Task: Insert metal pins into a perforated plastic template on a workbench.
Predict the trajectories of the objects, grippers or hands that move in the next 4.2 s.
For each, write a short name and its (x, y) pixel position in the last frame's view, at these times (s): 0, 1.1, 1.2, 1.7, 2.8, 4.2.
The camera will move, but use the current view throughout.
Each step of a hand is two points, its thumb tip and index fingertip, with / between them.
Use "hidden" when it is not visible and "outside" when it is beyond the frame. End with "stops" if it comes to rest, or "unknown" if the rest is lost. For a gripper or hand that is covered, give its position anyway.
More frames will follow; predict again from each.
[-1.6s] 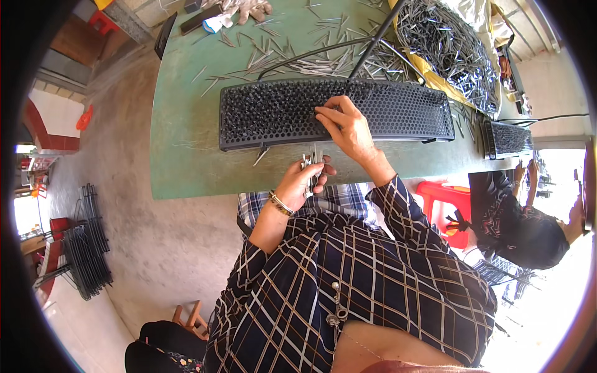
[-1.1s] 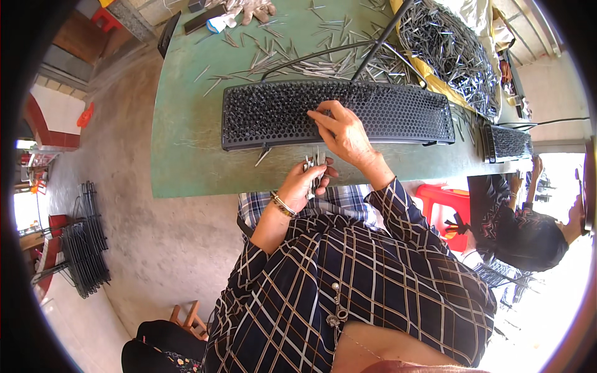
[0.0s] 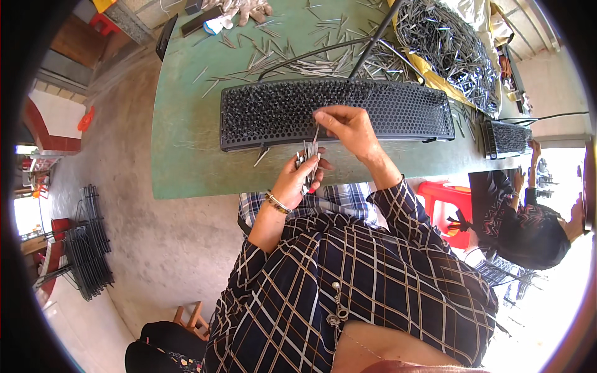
thin metal pin: hidden (310, 139) (309, 120) hidden hidden hidden
right hand: (317, 121)/(315, 118) (309, 131)/(308, 128) (312, 117)/(310, 110) (302, 119)/(302, 110) (308, 133)/(310, 127) (306, 130)/(305, 119)

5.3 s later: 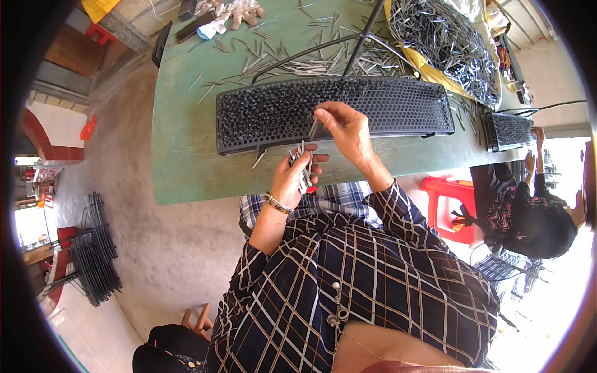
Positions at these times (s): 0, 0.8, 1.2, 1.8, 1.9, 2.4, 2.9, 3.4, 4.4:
thin metal pin: hidden hidden hidden hidden hidden (313, 146) (314, 133) hidden hidden
left hand: (307, 152)/(315, 147) (312, 157)/(321, 153) (313, 158)/(322, 154) (316, 161)/(324, 156) (314, 160)/(321, 154) (314, 159)/(322, 153) (299, 153)/(307, 151) (302, 159)/(311, 158) (306, 160)/(314, 159)
right hand: (318, 114)/(318, 109) (313, 117)/(312, 110) (310, 121)/(311, 113) (314, 123)/(314, 115) (316, 128)/(316, 122) (319, 132)/(318, 131) (321, 119)/(319, 118) (312, 122)/(312, 116) (305, 131)/(301, 123)

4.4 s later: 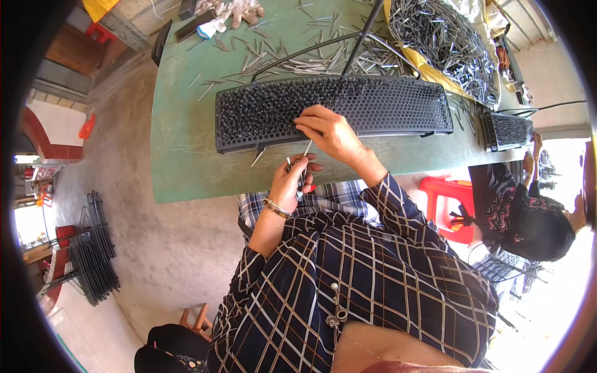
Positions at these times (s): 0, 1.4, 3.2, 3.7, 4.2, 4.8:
bunch of metal pins: (298, 174) (315, 172) hidden (314, 172) stops
left hand: (305, 158)/(313, 157) (324, 158)/(335, 155) unknown
right hand: (304, 129)/(301, 121) (319, 118)/(319, 108) (333, 99)/(333, 93) (334, 101)/(335, 94) (326, 108)/(327, 98) (323, 115)/(322, 106)

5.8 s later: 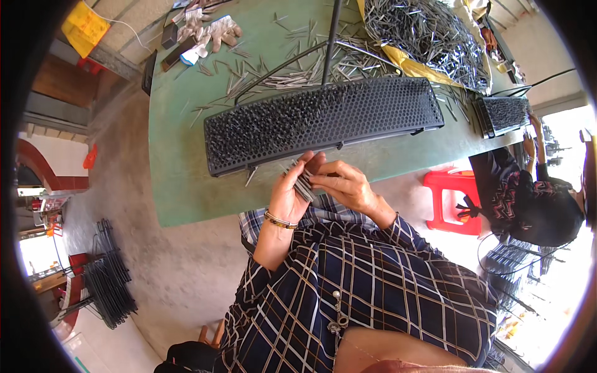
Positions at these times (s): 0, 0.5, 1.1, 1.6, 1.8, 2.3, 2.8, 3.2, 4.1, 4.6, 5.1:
bunch of metal pins: (300, 182) (304, 180) (306, 182) (314, 186) (311, 185) (312, 187) (306, 187) (307, 189) (307, 184) (307, 186) (308, 191)
left hand: (298, 163)/(311, 153) (305, 163)/(315, 160) (312, 167)/(323, 165) (321, 175)/(332, 171) (318, 173)/(330, 169) (319, 176)/(333, 172) (315, 173)/(326, 168) (313, 176)/(322, 170) (303, 167)/(317, 170) (306, 172)/(314, 175) (309, 179)/(316, 185)
right hand: (320, 189)/(313, 180) (337, 114)/(334, 109) (320, 117)/(318, 113) (315, 123)/(312, 114) (315, 122)/(314, 113) (312, 163)/(312, 165) (320, 119)/(317, 118) (317, 115)/(316, 109) (312, 127)/(310, 117) (312, 130)/(309, 120) (311, 133)/(307, 125)

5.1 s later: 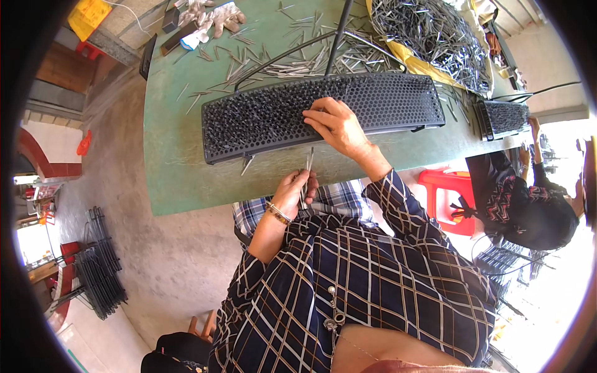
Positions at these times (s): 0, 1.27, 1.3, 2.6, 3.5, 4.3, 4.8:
left hand: (306, 170)/(313, 177) (300, 161)/(311, 162) (299, 161)/(311, 161) (302, 164)/(313, 165) (303, 162)/(313, 161) (310, 174)/(316, 162) (310, 172)/(315, 159)
right hand: (311, 124)/(308, 115) (316, 126)/(316, 124) (318, 121)/(318, 119) (307, 125)/(305, 111) (306, 139)/(308, 131) (303, 127)/(303, 119) (302, 135)/(303, 127)

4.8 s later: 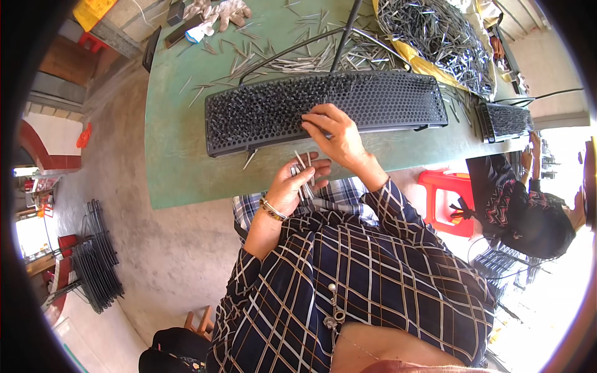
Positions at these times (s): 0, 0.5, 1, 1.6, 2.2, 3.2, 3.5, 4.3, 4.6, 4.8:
bunch of metal pins: (303, 177) (304, 179) (306, 181) (307, 180) (305, 182) (306, 182) (306, 183) (308, 185) (316, 185) (320, 174)
left hand: (312, 168)/(317, 155) (312, 164)/(320, 158) (316, 168)/(323, 161) (319, 169)/(327, 162) (312, 170)/(317, 157) (310, 178)/(318, 156) (311, 178)/(318, 158) (312, 181)/(323, 155) (323, 178)/(333, 154) (326, 167)/(333, 157)
right hand: (305, 130)/(306, 122) (316, 132)/(314, 128) (306, 121)/(306, 113) (309, 142)/(311, 137) (324, 110)/(325, 103) (320, 122)/(323, 118) (317, 123)/(316, 115) (314, 166)/(314, 159) (322, 169)/(319, 167) (329, 151)/(325, 151)

